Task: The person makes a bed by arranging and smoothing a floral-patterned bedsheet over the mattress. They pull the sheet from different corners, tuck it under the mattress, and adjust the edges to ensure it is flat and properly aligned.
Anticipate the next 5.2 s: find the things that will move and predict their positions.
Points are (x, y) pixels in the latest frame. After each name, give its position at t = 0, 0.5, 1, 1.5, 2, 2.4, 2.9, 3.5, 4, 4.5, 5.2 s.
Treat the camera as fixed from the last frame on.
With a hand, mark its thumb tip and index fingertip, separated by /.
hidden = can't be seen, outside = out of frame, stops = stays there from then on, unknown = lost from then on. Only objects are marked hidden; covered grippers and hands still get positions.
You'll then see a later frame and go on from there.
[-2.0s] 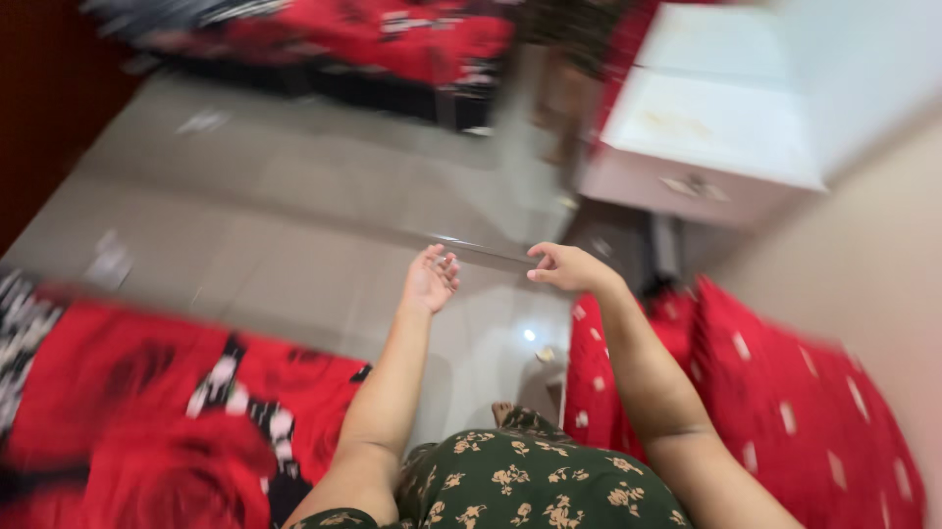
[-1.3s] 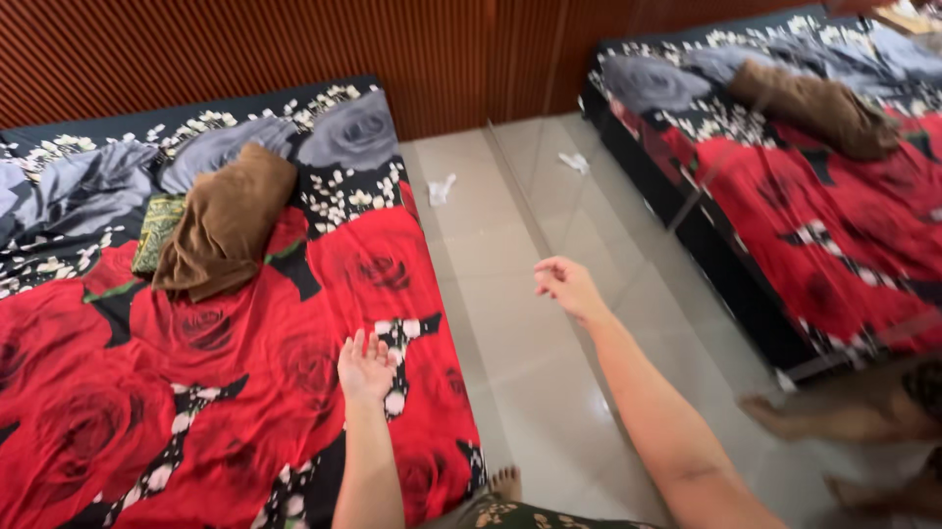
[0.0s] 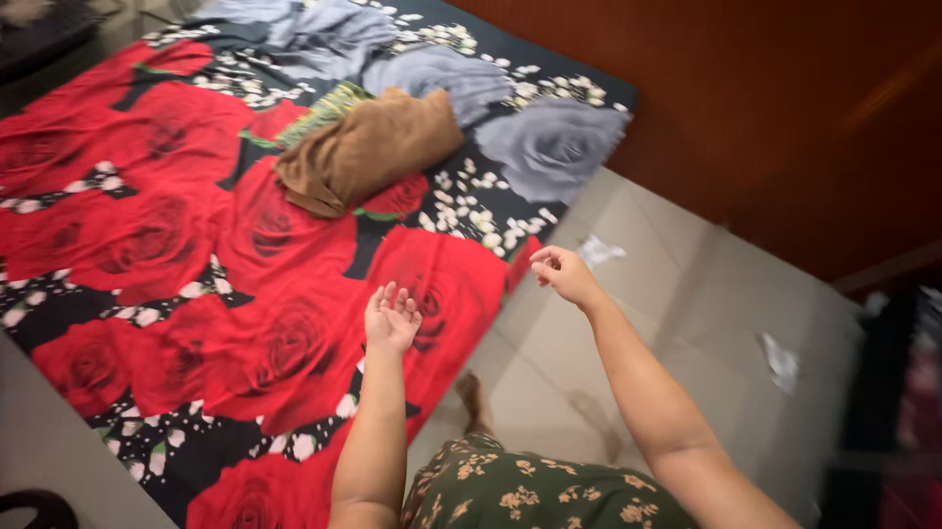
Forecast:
brown blanket: (368, 150) (368, 150) (368, 150) (354, 149) (296, 245) (335, 277) (318, 241) (362, 363) outside outside outside
green and yellow patterned mat: (324, 115) (324, 115) (324, 115) (324, 115) (337, 136) (339, 139) (352, 116) (345, 209) (420, 496) outside outside
left hand: (380, 289)/(389, 286) (375, 186)/(382, 185) (380, 180)/(385, 183) (345, 143)/(363, 136) (355, 184)/(344, 202) (369, 239)/(376, 250) (292, 189)/(278, 204) (306, 414)/(273, 441) outside outside outside
right hand: (535, 267)/(533, 264) (500, 154)/(496, 152) (450, 128)/(460, 129) (375, 110)/(364, 118) (381, 122)/(388, 127) (366, 120)/(377, 127) (339, 68)/(341, 68) (256, 133)/(269, 138) outside outside outside

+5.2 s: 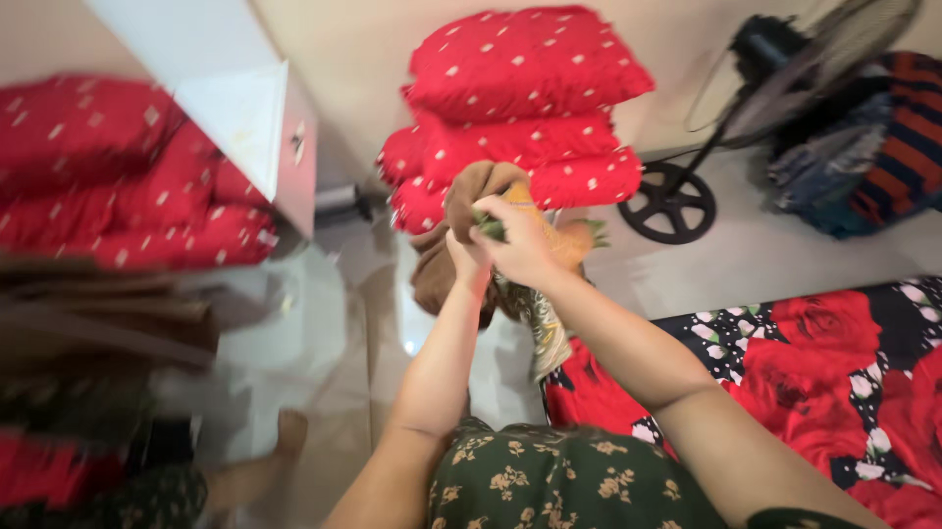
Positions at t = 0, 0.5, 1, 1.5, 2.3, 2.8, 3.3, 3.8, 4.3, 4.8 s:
brown blanket: (453, 242) (538, 153) (526, 64) (496, 113) (560, 117) (560, 117) (560, 117) hidden hidden hidden
green and yellow patterned mat: (537, 264) (563, 169) outside (535, 21) (615, 46) (615, 46) (615, 46) hidden hidden hidden
left hand: (489, 212)/(482, 200) (549, 116)/(570, 114) outside (444, 17)/(399, 11) (657, 68)/(658, 50) (743, 202)/(749, 205) (803, 188)/(806, 189) (918, 147)/(918, 150) outside outside
right hand: (473, 242)/(471, 215) (555, 197)/(599, 193) outside (527, 54)/(534, 22) (719, 157)/(735, 158) (752, 317)/(758, 323) (866, 305)/(873, 308) outside outside outside

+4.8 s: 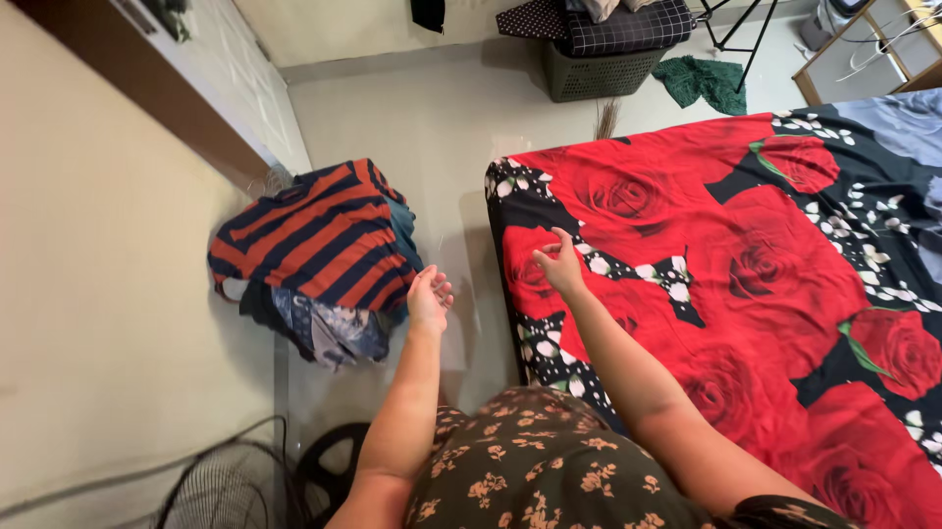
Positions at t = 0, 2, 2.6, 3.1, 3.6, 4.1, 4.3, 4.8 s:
rose-patterned bedsheet: (780, 294) (737, 204) (880, 476) outside outside outside outside outside
left hand: (432, 271)/(432, 269) (518, 157)/(513, 172) (686, 337)/(700, 342) (762, 442)/(789, 454) (673, 415)/(675, 418) (722, 479)/(700, 477) (733, 517)/(705, 511) outside
right hand: (535, 255)/(552, 230) (607, 159)/(603, 163) (640, 337)/(705, 375) (711, 423)/(767, 442) outside outside outside outside

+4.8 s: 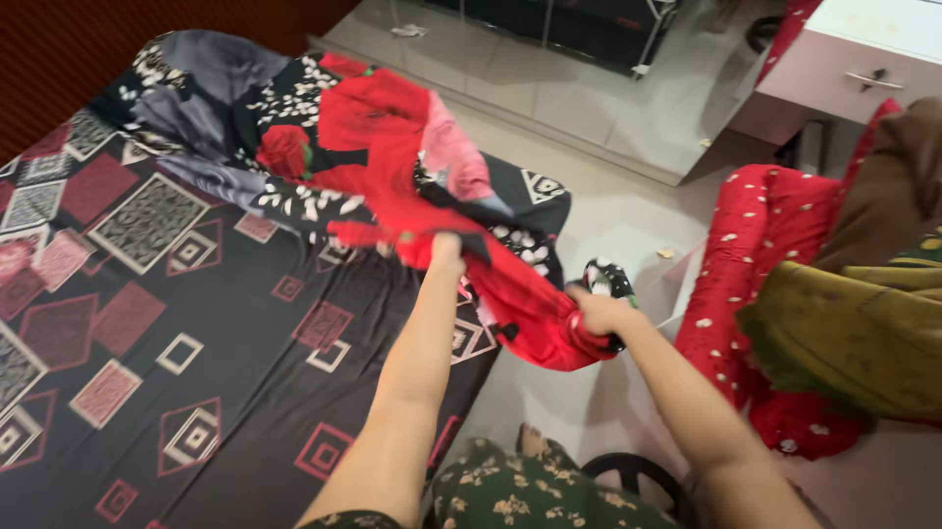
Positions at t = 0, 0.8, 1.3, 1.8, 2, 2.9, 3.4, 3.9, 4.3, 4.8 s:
rose-patterned bedsheet: (390, 169) (432, 93) (464, 74) (489, 8) (473, 40) outside (427, 27) outside outside outside
left hand: (461, 221)/(468, 217) (530, 145)/(530, 141) (527, 144)/(522, 144) (554, 75)/(548, 73) (530, 95)/(531, 102) outside (449, 60)/(446, 60) (398, 28)/(399, 49) outside outside
right hand: (580, 317)/(561, 296) (678, 117)/(688, 89) (616, 176)/(611, 177) (620, 51)/(618, 50) (608, 79)/(604, 77) outside (431, 48)/(436, 54) outside outside outside

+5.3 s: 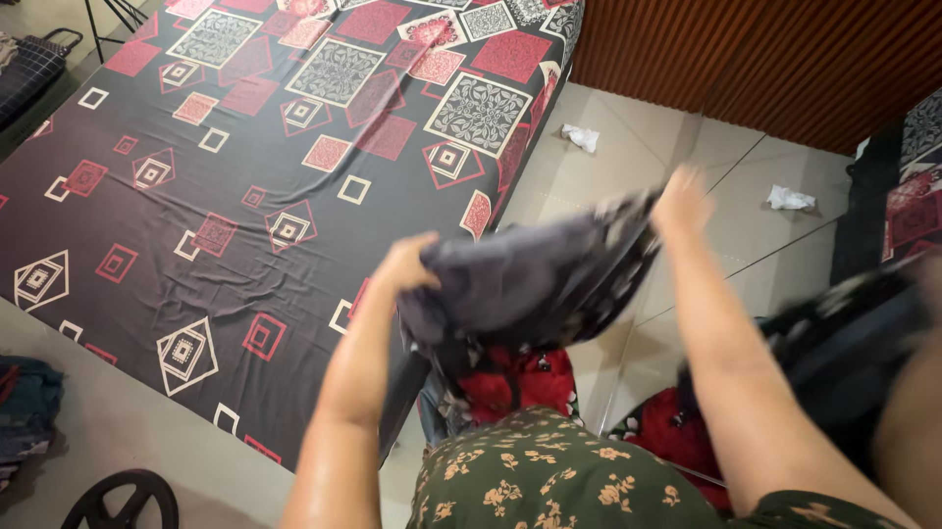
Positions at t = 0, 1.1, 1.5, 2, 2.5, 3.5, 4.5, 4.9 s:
rose-patterned bedsheet: (523, 294) (547, 218) (528, 296) (486, 330) (378, 394) outside outside outside
left hand: (432, 275)/(431, 235) (448, 268)/(457, 256) (487, 299)/(498, 279) (465, 362)/(464, 345) (297, 384)/(275, 355) outside outside outside
right hand: (665, 189)/(685, 166) (639, 247)/(647, 238) (568, 276)/(571, 249) (480, 243)/(478, 242) (305, 381)/(279, 371) (41, 413)/(44, 410) outside outside

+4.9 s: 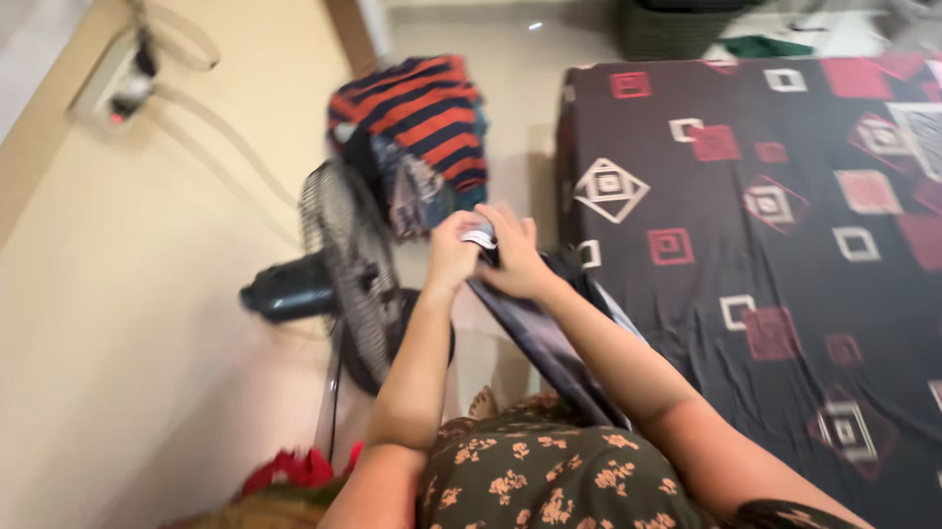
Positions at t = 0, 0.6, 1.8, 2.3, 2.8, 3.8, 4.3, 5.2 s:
rose-patterned bedsheet: (545, 331) (434, 236) (465, 260) (435, 270) (466, 261) (723, 217) (702, 104) outside
left hand: (468, 237)/(475, 223) (250, 324)/(256, 320) (259, 293)/(267, 301) (269, 312)/(267, 312) (300, 178)/(288, 168) (684, 67)/(679, 70) outside outside
right hand: (486, 268)/(488, 219) (394, 173)/(389, 169) (459, 183)/(453, 177) (424, 199)/(418, 197) (451, 164)/(450, 156) (852, 167)/(827, 181) (825, 30)/(846, 28) outside

